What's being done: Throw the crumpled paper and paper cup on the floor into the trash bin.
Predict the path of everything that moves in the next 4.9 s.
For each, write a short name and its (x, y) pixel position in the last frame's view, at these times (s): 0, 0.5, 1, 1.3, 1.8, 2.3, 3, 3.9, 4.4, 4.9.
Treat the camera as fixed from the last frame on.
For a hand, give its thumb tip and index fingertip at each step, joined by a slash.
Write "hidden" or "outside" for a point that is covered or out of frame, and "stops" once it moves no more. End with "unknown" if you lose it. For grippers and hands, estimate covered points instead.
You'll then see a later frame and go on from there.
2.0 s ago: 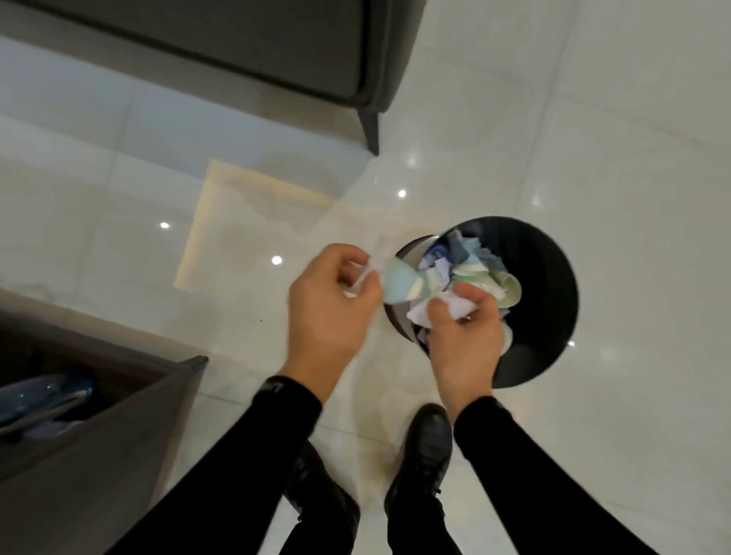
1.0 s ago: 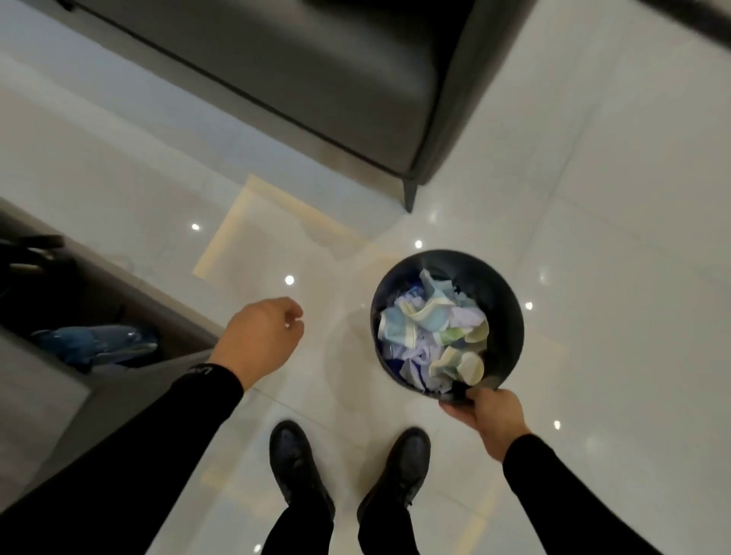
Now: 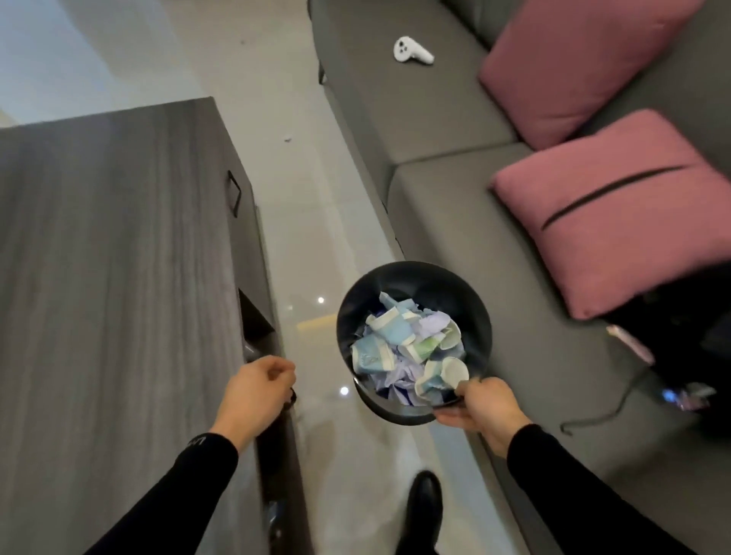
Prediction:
black round trash bin: (413, 340) (361, 177) (303, 63) (292, 41) (258, 25) (225, 56) (237, 95) stops
small lilac paper scrap: (288, 140) (288, 140) (288, 140) (288, 140) (288, 140) (288, 140) (288, 140) (246, 139) (206, 145) (160, 106)
small lilac paper scrap: hidden hidden hidden (197, 184) (197, 184) (197, 184) (197, 184) (197, 184) (194, 182) (152, 164)
left hand: (288, 373)/(295, 370) (241, 182)/(249, 182) (196, 41)/(203, 48) (193, 10)/(198, 14) (187, 10)/(193, 14) (175, 42)/(181, 47) (198, 87)/(203, 90) (209, 149)/(212, 153) (205, 176)/(201, 184) (142, 136)/(146, 140)
right hand: (458, 393)/(448, 392) (391, 170)/(385, 174) (308, 39)/(305, 50) (296, 9)/(297, 23) outside/(262, 7) (228, 32)/(231, 43) (239, 75)/(250, 84) (241, 134)/(240, 138) (205, 141)/(202, 140) (156, 98)/(152, 105)

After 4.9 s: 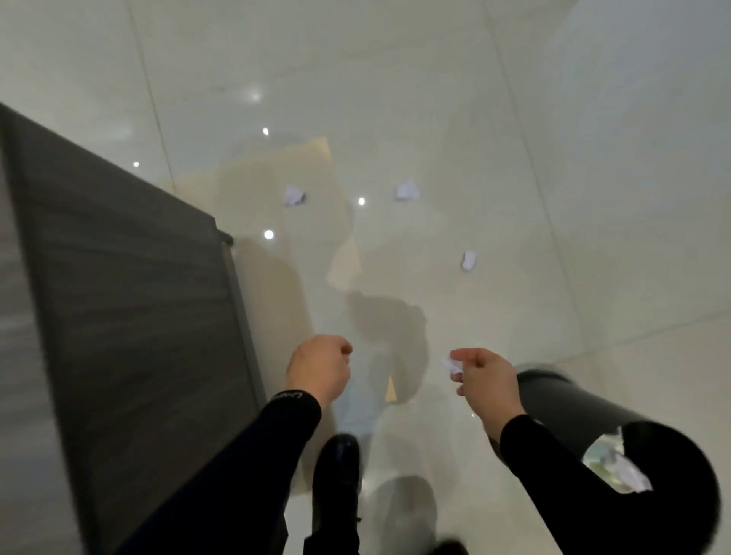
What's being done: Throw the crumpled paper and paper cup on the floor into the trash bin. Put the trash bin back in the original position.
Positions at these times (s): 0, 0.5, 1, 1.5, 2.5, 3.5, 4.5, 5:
black round trash bin: (623, 458) (623, 458) (623, 458) (623, 458) (623, 458) (623, 458) outside hidden
small lilac paper scrap: (455, 366) (465, 282) (440, 257) (453, 269) (488, 243) hidden hidden hidden
small lilac paper scrap: (334, 324) (322, 258) (314, 211) (315, 208) (469, 200) hidden hidden hidden
small lilac paper scrap: (295, 196) (295, 196) (295, 196) (311, 202) (473, 205) hidden hidden hidden
small lilac paper scrap: (468, 261) (468, 261) (468, 259) (469, 257) (495, 238) hidden hidden hidden
small lilac paper scrap: (408, 191) (408, 191) (408, 191) (408, 191) (485, 246) hidden hidden hidden
left hand: (342, 351)/(348, 344) (316, 247)/(308, 261) (313, 201)/(308, 208) (309, 202)/(309, 200) (477, 208)/(471, 203) (661, 489)/(653, 459) outside unknown
right hand: (470, 365)/(448, 355) (474, 272)/(470, 278) (446, 247)/(446, 254) (455, 254)/(470, 254) (503, 236)/(506, 232) outside outside unknown

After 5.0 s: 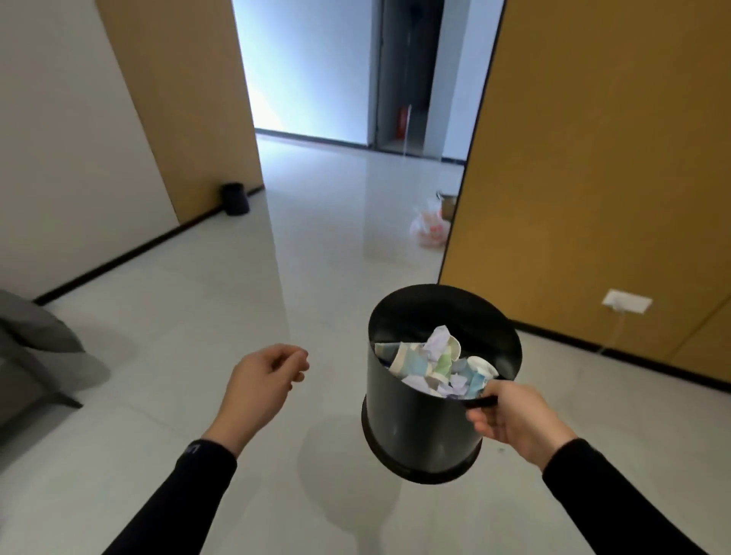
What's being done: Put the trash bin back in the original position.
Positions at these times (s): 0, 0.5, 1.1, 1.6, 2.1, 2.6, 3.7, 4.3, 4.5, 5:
black round trash bin: (440, 383) (377, 312) (350, 244) (341, 197) (327, 161) (339, 146) (402, 163) (421, 200) (421, 219) (424, 257)
left hand: (302, 356)/(311, 362) (183, 301)/(191, 301) (234, 202)/(240, 201) (252, 161)/(257, 159) (261, 134)/(264, 132) (290, 117)/(293, 117) (394, 127)/(393, 127) (423, 171)/(422, 170) (425, 192)/(424, 191) (425, 232)/(424, 231)
right hand: (485, 393)/(469, 396) (408, 324)/(399, 322) (373, 225)/(367, 228) (354, 178)/(350, 180) (335, 148)/(331, 148) (346, 138)/(344, 136) (395, 158)/(393, 155) (407, 192)/(407, 195) (409, 211)/(408, 215) (409, 252)/(410, 252)

